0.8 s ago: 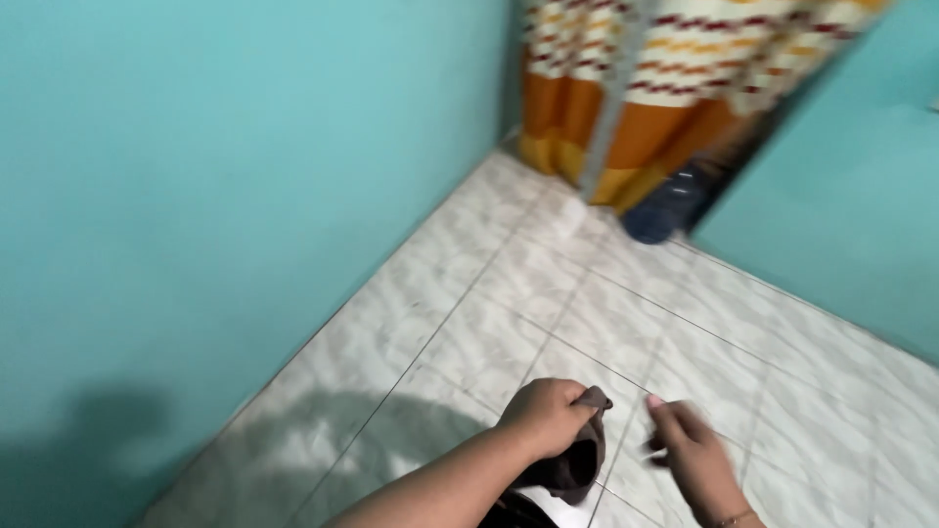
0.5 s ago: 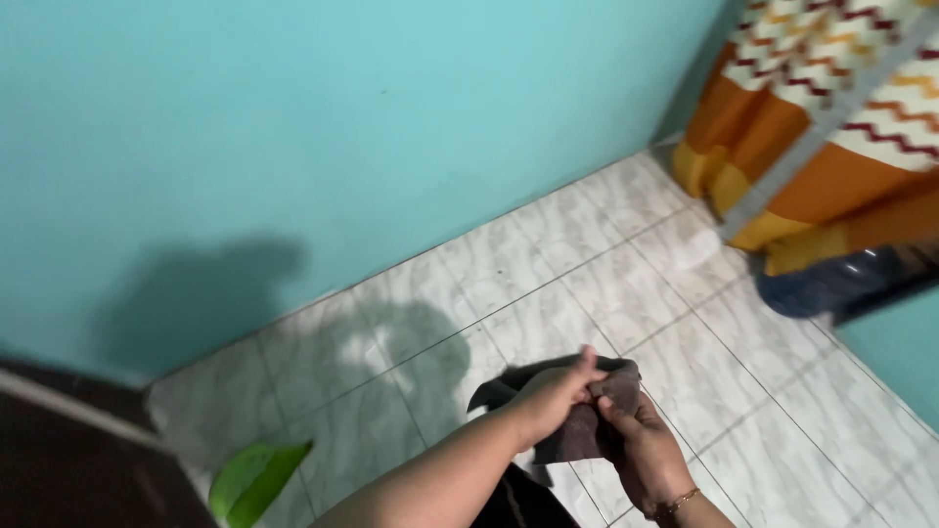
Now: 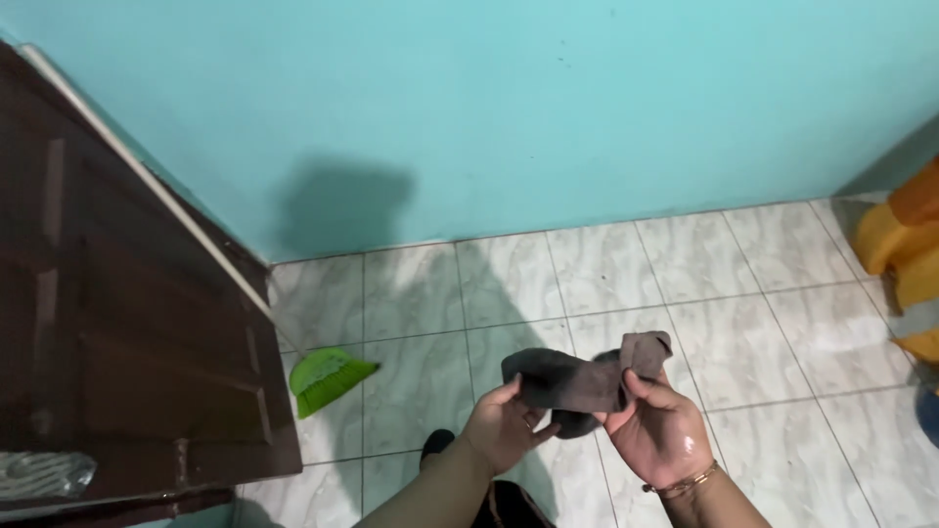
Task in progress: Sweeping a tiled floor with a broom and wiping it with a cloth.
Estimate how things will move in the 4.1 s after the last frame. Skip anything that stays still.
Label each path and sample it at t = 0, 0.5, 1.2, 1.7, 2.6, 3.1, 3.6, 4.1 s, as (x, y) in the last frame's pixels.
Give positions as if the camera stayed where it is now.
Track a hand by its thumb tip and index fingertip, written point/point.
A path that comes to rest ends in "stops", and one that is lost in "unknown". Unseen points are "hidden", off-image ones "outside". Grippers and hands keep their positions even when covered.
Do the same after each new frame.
dark brown cloth: (584, 384) (473, 315) (455, 301) stops
left hand: (514, 373)/(541, 387) (413, 291)/(393, 273) (411, 366)/(397, 379) (411, 311)/(405, 294) (302, 228)/(338, 231) (371, 209)/(395, 211) (334, 204)/(356, 206) (121, 173)/(151, 172)
right hand: (633, 372)/(621, 346) (547, 276)/(548, 284) (607, 405)/(614, 414) (603, 324)/(606, 318) (546, 291)/(548, 290) (574, 280)/(575, 278) (517, 169)/(509, 177) (310, 125)/(318, 131)

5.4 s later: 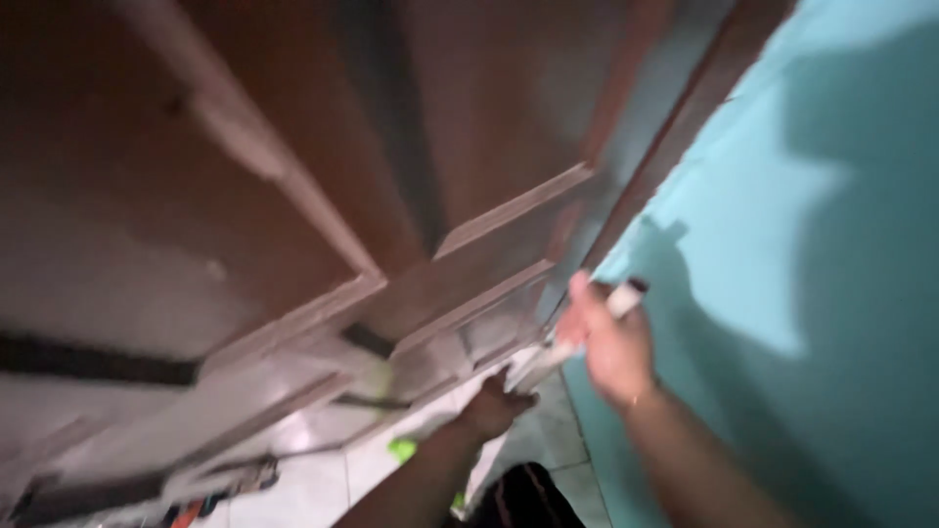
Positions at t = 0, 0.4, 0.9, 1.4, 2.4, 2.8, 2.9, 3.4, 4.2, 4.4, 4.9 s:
green broom with pale handle: (525, 377) (624, 392) (576, 356) hidden hidden hidden hidden hidden hidden hidden hidden
left hand: (537, 402)/(504, 363) (650, 403)/(635, 400) (625, 375)/(597, 329) outside unknown
right hand: (597, 276)/(593, 314) (689, 347)/(688, 396) outside outside unknown

